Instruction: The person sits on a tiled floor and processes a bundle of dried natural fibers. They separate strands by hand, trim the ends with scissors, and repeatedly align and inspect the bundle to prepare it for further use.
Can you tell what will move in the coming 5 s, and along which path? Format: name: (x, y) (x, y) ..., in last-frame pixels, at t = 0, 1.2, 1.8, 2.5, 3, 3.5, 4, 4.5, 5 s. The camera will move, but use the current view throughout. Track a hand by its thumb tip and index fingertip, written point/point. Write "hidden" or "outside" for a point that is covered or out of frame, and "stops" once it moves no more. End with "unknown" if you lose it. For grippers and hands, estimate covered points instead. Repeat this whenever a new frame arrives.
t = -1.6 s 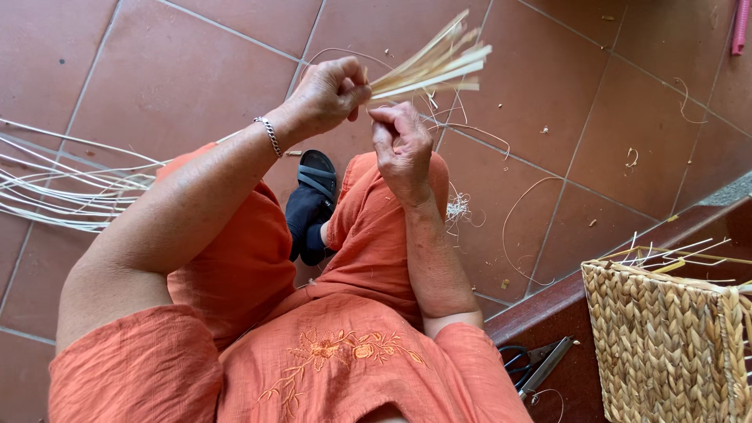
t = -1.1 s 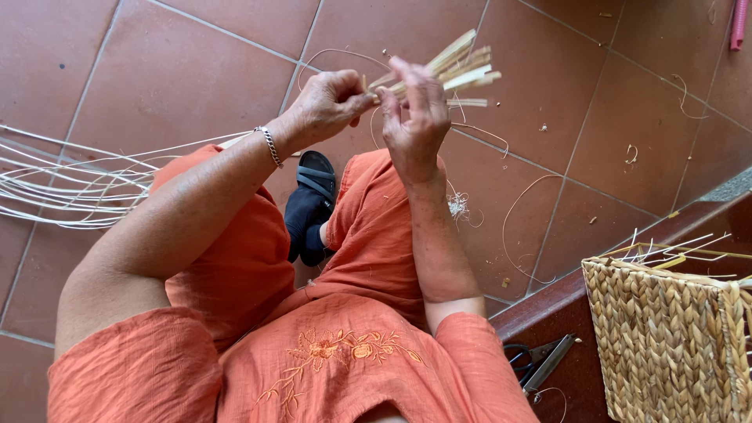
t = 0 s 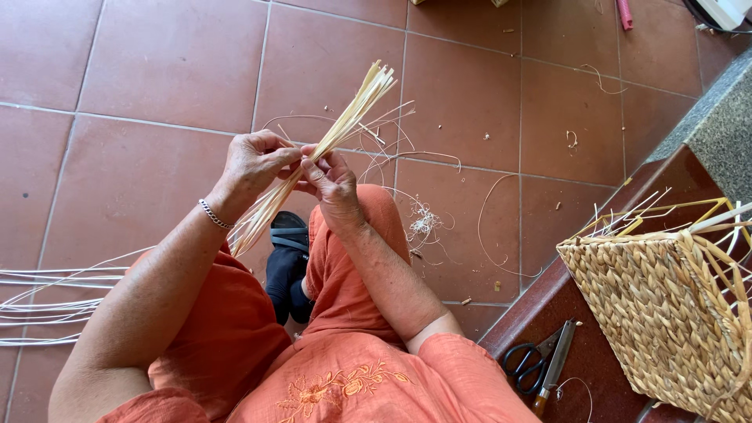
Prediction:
bundle of long pale dried fiber strips: (305, 162) (330, 152) (293, 183) (261, 197) (265, 189) (265, 195) (274, 188) (270, 170) (252, 188)
left hand: (298, 149)/(297, 154) (319, 142)/(318, 142) (262, 179)/(273, 173) (249, 198)/(243, 193) (254, 171)/(244, 167) (263, 167)/(252, 171) (269, 180)/(260, 202) (250, 199)/(250, 142) (256, 197)/(256, 185)
right hand: (309, 162)/(304, 149) (325, 152)/(322, 139) (292, 176)/(291, 163) (267, 182)/(266, 169) (274, 177)/(267, 165) (274, 181)/(268, 168) (281, 177)/(278, 174) (354, 112)/(350, 108) (451, 38)/(444, 31)

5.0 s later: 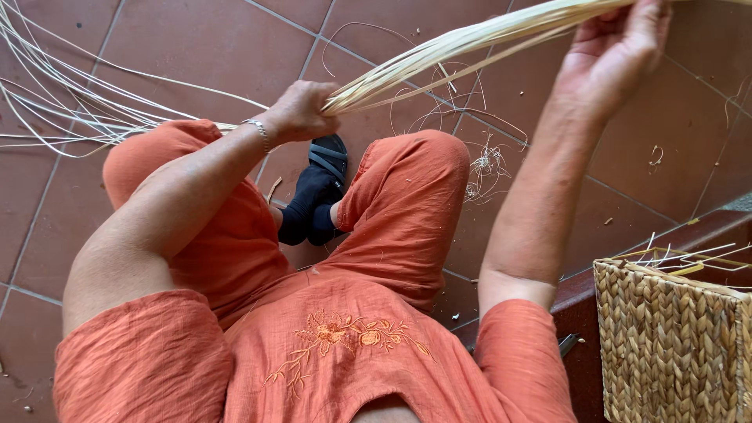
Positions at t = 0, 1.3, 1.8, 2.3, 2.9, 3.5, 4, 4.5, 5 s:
bundle of long pale dried fiber strips: (341, 102) (251, 12) (251, 9) (250, 7) (288, 11) (316, 20) (375, 47) (302, 17) outside
bunch of thin fiber threads: (441, 112) (441, 112) (441, 112) (441, 112) (405, 124) (391, 111) (371, 96) (350, 43) (356, 60)
tangled clump of white fiber shavings: (484, 167) (484, 167) (484, 167) (484, 167) (484, 167) (390, 171) (394, 129) (450, 206) (521, 192)
left hand: (338, 114)/(341, 101) (245, 30)/(242, 46) unknown
right hand: outside (490, 214)/(485, 216) (470, 205)/(470, 204) (432, 138)/(438, 133) (405, 113)/(415, 96) (405, 101)/(406, 88) (404, 62)/(404, 49) (475, 169)/(482, 160) (425, 47)/(445, 15)

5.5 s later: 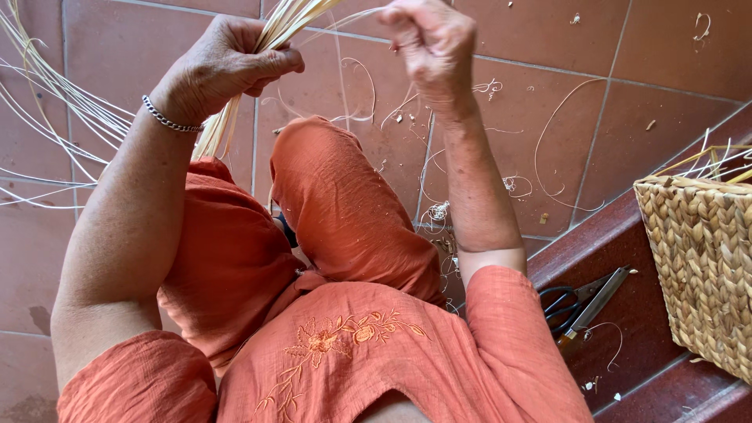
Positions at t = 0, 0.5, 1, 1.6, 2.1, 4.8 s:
bundle of long pale dried fiber strips: (264, 45) (228, 9) (252, 25) (239, 16) (302, 23) hidden
large black scissors: (570, 301) (570, 301) (570, 301) (570, 301) (570, 301) (598, 327)
bunch of thin fiber threads: (341, 24) (326, 32) (314, 52) (317, 54) (307, 23) hidden
left hand: (294, 58)/(297, 63) (254, 19)/(255, 39) (279, 44)/(276, 54) (275, 23)/(273, 15) (291, 19)/(302, 21) unknown
right hand: (387, 13)/(383, 17) (397, 43)/(400, 36) (304, 65)/outside (360, 72)/(354, 74) (328, 31)/(326, 38) (579, 331)/(592, 335)

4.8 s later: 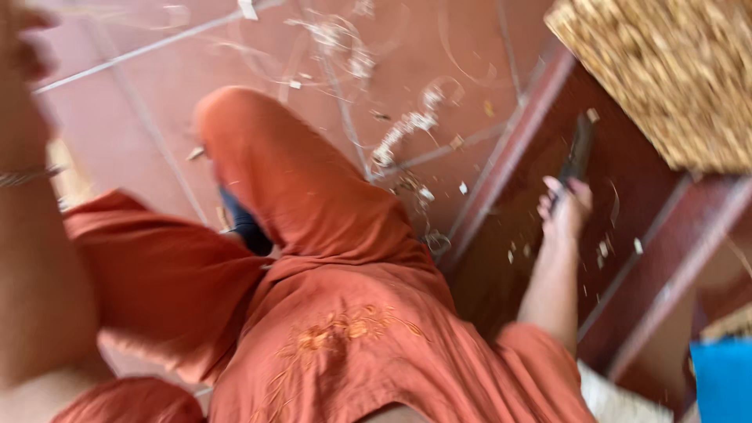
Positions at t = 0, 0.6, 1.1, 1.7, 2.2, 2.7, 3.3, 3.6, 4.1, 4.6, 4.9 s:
bundle of long pale dried fiber strips: hidden (57, 140) outside outside outside outside outside outside outside outside outside
large black scissors: (570, 170) (181, 157) (133, 63) (144, 46) (129, 31) outside outside outside outside outside outside
bunch of thin fiber threads: hidden outside outside outside (102, 23) (93, 15) (88, 5) outside outside outside outside
right hand: (547, 181)/(562, 179) (286, 158)/(240, 137) (217, 55)/(188, 94) (222, 44)/(205, 80) (222, 56)/(211, 19) (171, 27)/(155, 36) outside/(139, 47) outside/(162, 56) outside/(146, 51) (158, 19)/(147, 31) (182, 63)/outside

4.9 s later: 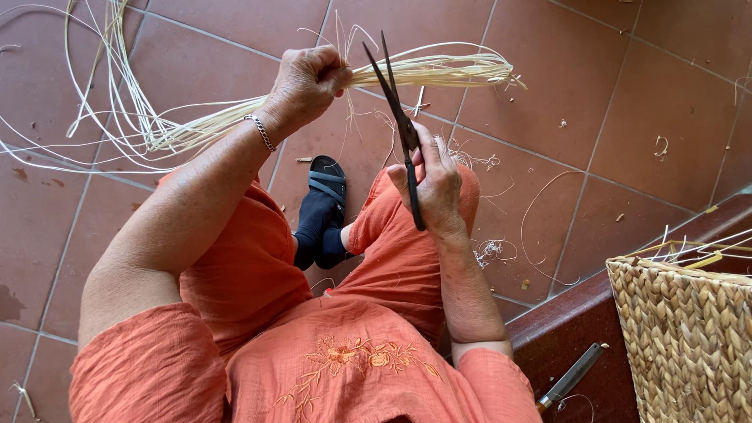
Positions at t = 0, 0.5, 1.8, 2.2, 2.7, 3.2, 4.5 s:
bundle of long pale dried fiber strips: (353, 78) (357, 84) (297, 74) (322, 70) (340, 68) (329, 49) (327, 26)
large black scissors: (407, 135) (401, 130) (503, 387) (527, 347) stops
bunch of thin fiber threads: (344, 47) (350, 51) (323, 113) (352, 113) (338, 82) (329, 69) outside
left hand: (347, 69)/(343, 75) (350, 78)/(348, 82) (308, 68)/(303, 76) (322, 56)/(324, 67) (336, 56)/(334, 70) (326, 37)/(324, 48) (325, 19)/(330, 32)
right hand: (387, 166)/(415, 121) (379, 147)/(407, 107) (485, 392)/(506, 396) (459, 226)/(463, 214) (345, 106)/(344, 91) (339, 87)/(333, 76) (362, 38)/(365, 30)

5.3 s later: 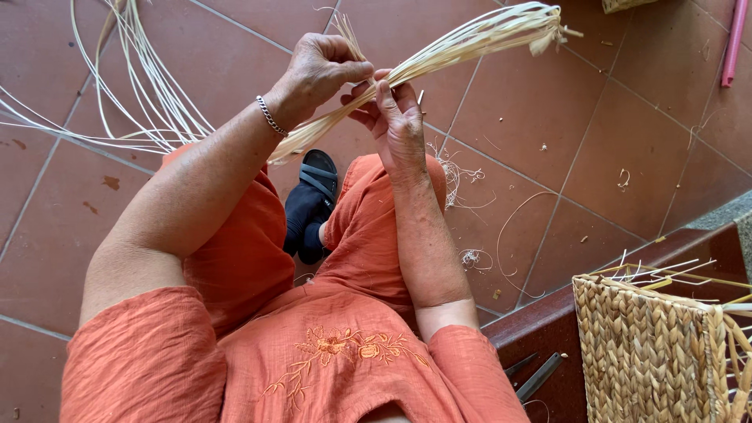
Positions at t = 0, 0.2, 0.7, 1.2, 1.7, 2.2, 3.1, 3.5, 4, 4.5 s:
bundle of long pale dried fiber strips: (378, 87) (383, 86) (389, 101) (381, 107) (386, 103) (383, 97) (381, 111) (375, 111) (372, 109) (400, 89)
bunch of thin fiber threads: (353, 45) (351, 42) (373, 94) (362, 96) (369, 97) (370, 97) (370, 109) (365, 104) (363, 105) hidden
left hand: (368, 68)/(364, 70) (369, 61)/(366, 65) (374, 104)/(383, 66) (351, 93)/(345, 88) (356, 86)/(353, 83) (365, 85)/(353, 84) (362, 119)/(356, 117) (352, 96)/(345, 91) (362, 100)/(344, 102) (382, 137)/(371, 92)
right hand: (386, 86)/(378, 78) (383, 81)/(380, 75) (383, 100)/(385, 91) (375, 103)/(376, 96) (382, 99)/(382, 93) (381, 90)/(382, 82) (386, 104)/(383, 90) (380, 109)/(375, 91) (373, 112)/(370, 89) (435, 76)/(433, 63)

